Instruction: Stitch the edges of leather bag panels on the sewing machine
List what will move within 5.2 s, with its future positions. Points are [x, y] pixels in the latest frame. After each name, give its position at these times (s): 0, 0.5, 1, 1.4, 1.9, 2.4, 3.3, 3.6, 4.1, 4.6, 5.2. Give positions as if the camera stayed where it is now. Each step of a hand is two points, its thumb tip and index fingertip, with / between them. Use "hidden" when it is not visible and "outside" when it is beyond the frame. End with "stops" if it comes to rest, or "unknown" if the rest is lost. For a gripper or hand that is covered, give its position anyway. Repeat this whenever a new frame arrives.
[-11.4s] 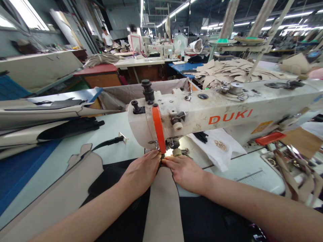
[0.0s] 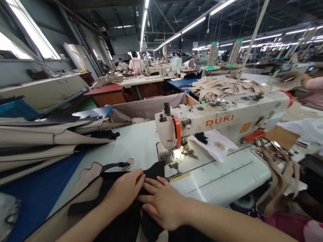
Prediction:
black and beige leather bag panel with buckle strap: [121, 215] [125, 199] [132, 194] [140, 198] [147, 219] [146, 205] [150, 197] stops
small black leather loop strip: hidden hidden hidden [208, 134] [165, 171] [165, 166] [164, 161] [164, 161] [163, 161] [164, 161] [166, 162]
small gold metal ring: hidden hidden hidden hidden hidden hidden hidden [211, 137] [204, 153] [184, 164] [176, 163]
left hand: [144, 174]/[143, 182] [152, 170]/[152, 172] [157, 166]/[152, 173] [152, 156]/[149, 167] [158, 161]/[155, 170] [166, 165]/[165, 170] [166, 160]/[164, 165] stops
right hand: [144, 210]/[135, 202] [184, 167]/[178, 167] [203, 135]/[204, 130] [208, 135]/[208, 132] [169, 174]/[166, 175] [165, 167]/[162, 167] [208, 145]/[210, 142] [214, 140]/[211, 141] [207, 154]/[207, 151] [187, 164]/[187, 163] [182, 170]/[175, 162]

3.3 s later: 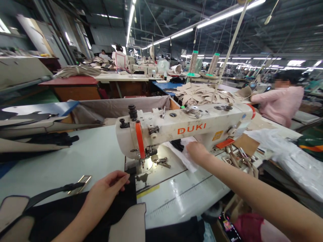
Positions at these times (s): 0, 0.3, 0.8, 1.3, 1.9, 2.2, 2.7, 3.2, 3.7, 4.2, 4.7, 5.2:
small black leather loop strip: [129, 175] [129, 175] [127, 176] [128, 176] [130, 177] [132, 178] [135, 181] [132, 182] [129, 180] [129, 186] [132, 183] [132, 182]
small gold metal ring: hidden [187, 145] [173, 166] [150, 180] [143, 178] [141, 179] [138, 181] [133, 181] stops
left hand: [131, 175]/[129, 180] [129, 176]/[128, 180] [128, 176]/[128, 180] [128, 177]/[128, 180] [128, 178]/[130, 179] [130, 180]/[131, 180] [133, 183]/[135, 183] [132, 183]/[134, 182] [124, 173]/[130, 178] [132, 185]/[131, 185] [131, 187]/[130, 186] [133, 185]/[129, 181]
right hand: [184, 153]/[186, 150] [189, 148]/[187, 150] [175, 168]/[176, 163] [153, 180]/[154, 178] [149, 186]/[141, 178] [150, 184]/[141, 183] [139, 183]/[138, 181] [134, 183]/[134, 179] [131, 181]/[134, 178] [130, 184]/[133, 183] [135, 183]/[135, 187] [135, 182]/[136, 185]

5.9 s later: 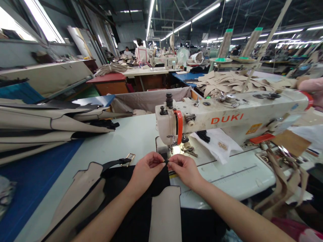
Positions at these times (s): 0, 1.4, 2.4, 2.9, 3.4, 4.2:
black and beige leather bag panel with buckle strap: [136, 212] [135, 225] [139, 212] [148, 202] [149, 195] [149, 194]
left hand: [166, 164]/[163, 162] [163, 162]/[164, 167] [162, 162]/[164, 167] [166, 159]/[168, 164] stops

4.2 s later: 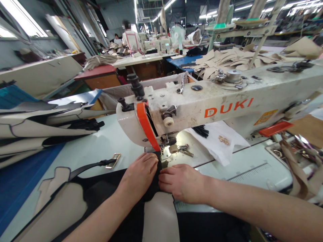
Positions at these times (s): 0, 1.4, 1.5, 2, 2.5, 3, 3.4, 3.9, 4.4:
right hand: [164, 191]/[163, 191] [162, 176]/[160, 174] [162, 176]/[161, 174] [162, 177]/[161, 175] [164, 174]/[164, 173] [162, 181]/[162, 178] [163, 182]/[162, 181] [161, 186]/[161, 184] [161, 185]/[161, 185]

